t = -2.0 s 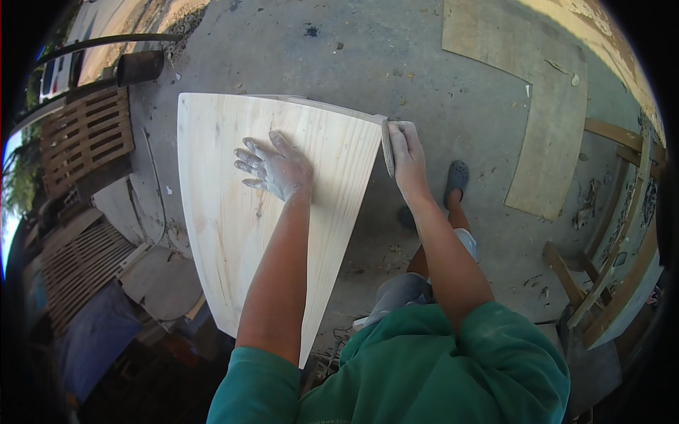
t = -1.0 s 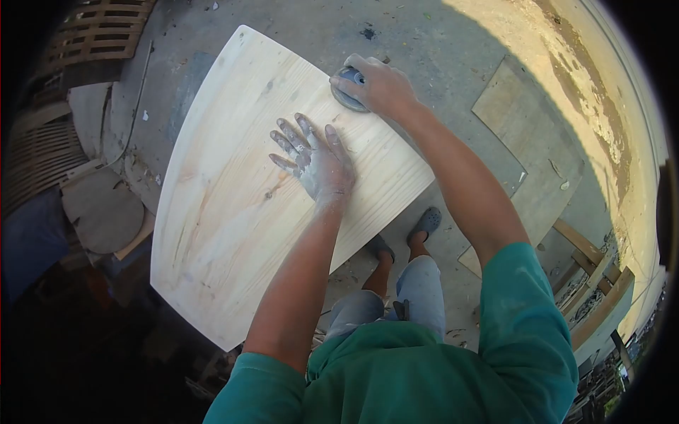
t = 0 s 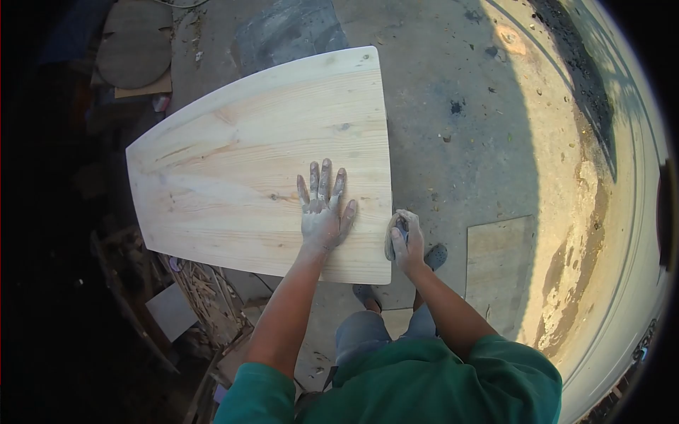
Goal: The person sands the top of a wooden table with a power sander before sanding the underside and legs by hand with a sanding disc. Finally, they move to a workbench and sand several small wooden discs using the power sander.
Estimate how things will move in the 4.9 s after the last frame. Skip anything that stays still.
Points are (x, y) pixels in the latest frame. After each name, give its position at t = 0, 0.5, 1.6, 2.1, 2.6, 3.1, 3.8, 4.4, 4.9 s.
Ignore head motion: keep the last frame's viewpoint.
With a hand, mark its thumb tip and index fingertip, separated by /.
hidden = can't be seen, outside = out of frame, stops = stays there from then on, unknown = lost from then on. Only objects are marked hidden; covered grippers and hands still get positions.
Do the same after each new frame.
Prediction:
round blue-grey sanding disc: (396, 237) (397, 209) (372, 48) (386, 57) (399, 59) (395, 90) (373, 51) (370, 77) (368, 88)
left hand: (351, 202)/(342, 168) (350, 203)/(340, 169) (321, 48)/(309, 51) (319, 49)/(312, 56) stops
right hand: (393, 222)/(400, 208) (383, 197)/(401, 170) (357, 40)/(367, 47) (367, 39)/(371, 62) (387, 47)/(377, 61) (393, 73)/(378, 82) (361, 41)/(363, 53) (372, 62)/(374, 71) (359, 80)/(363, 86)

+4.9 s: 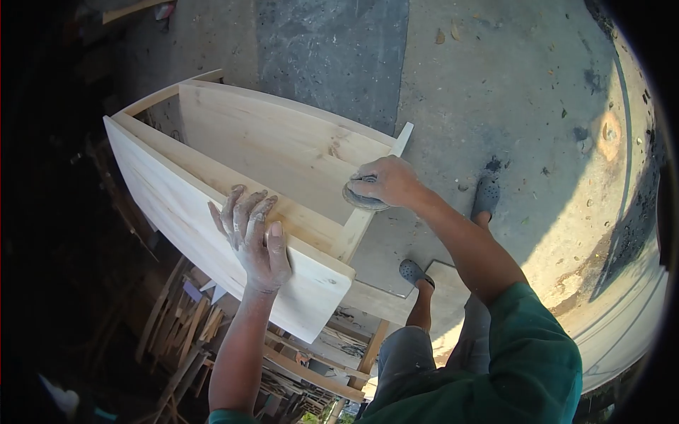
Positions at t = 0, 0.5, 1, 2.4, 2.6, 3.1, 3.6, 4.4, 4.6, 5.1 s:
round blue-grey sanding disc: (366, 195) (377, 162) (338, 210) (265, 173) (209, 142) (139, 106) (160, 106) (185, 85) (205, 87) (276, 107)
left hand: (276, 224)/(275, 200) (276, 222)/(272, 202) (250, 218)/(226, 191) (118, 137)/(117, 145) (115, 137)/(116, 146) (115, 138)/(116, 145) (115, 137)/(115, 145) (126, 144)/(124, 147) (128, 153)/(122, 159) (130, 140)/(121, 142)
right hand: (358, 183)/(365, 176) (365, 165)/(375, 160) (320, 185)/(325, 191) (250, 161)/(268, 171) (204, 139)/(210, 147) (139, 104)/(141, 108) (156, 104)/(162, 117) (180, 86)/(186, 77) (198, 91)/(205, 79) (272, 115)/(274, 98)

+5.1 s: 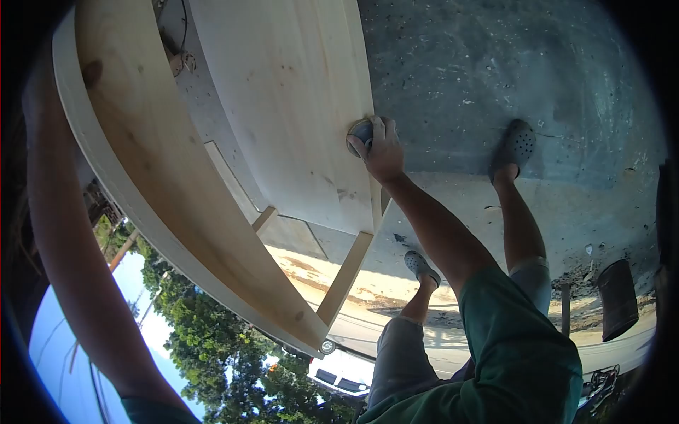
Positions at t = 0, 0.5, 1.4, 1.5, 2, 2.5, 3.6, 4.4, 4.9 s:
round blue-grey sanding disc: (363, 138) (375, 234) (303, 347) (322, 363) (287, 358) (237, 325) (138, 264) hidden hidden
right hand: (350, 140)/(373, 118) (370, 238)/(382, 222) (295, 354)/(308, 333) (316, 357)/(326, 342) (271, 356)/(288, 351) (220, 330)/(246, 320) (130, 269)/(112, 226) unknown

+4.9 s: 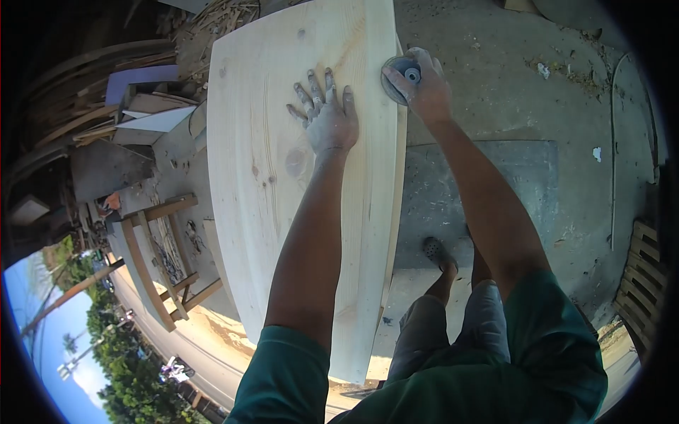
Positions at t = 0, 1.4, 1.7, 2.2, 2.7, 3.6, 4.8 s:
round blue-grey sanding disc: (402, 79) (398, 52) outside (399, 8) (410, 11) (413, 27) (355, 20)
left hand: (348, 91)/(323, 72) (330, 55)/(301, 48) unknown
right hand: (386, 90)/(412, 72) (393, 18)/(406, 22) outside outside outside/(398, 4) outside (380, 4)/outside

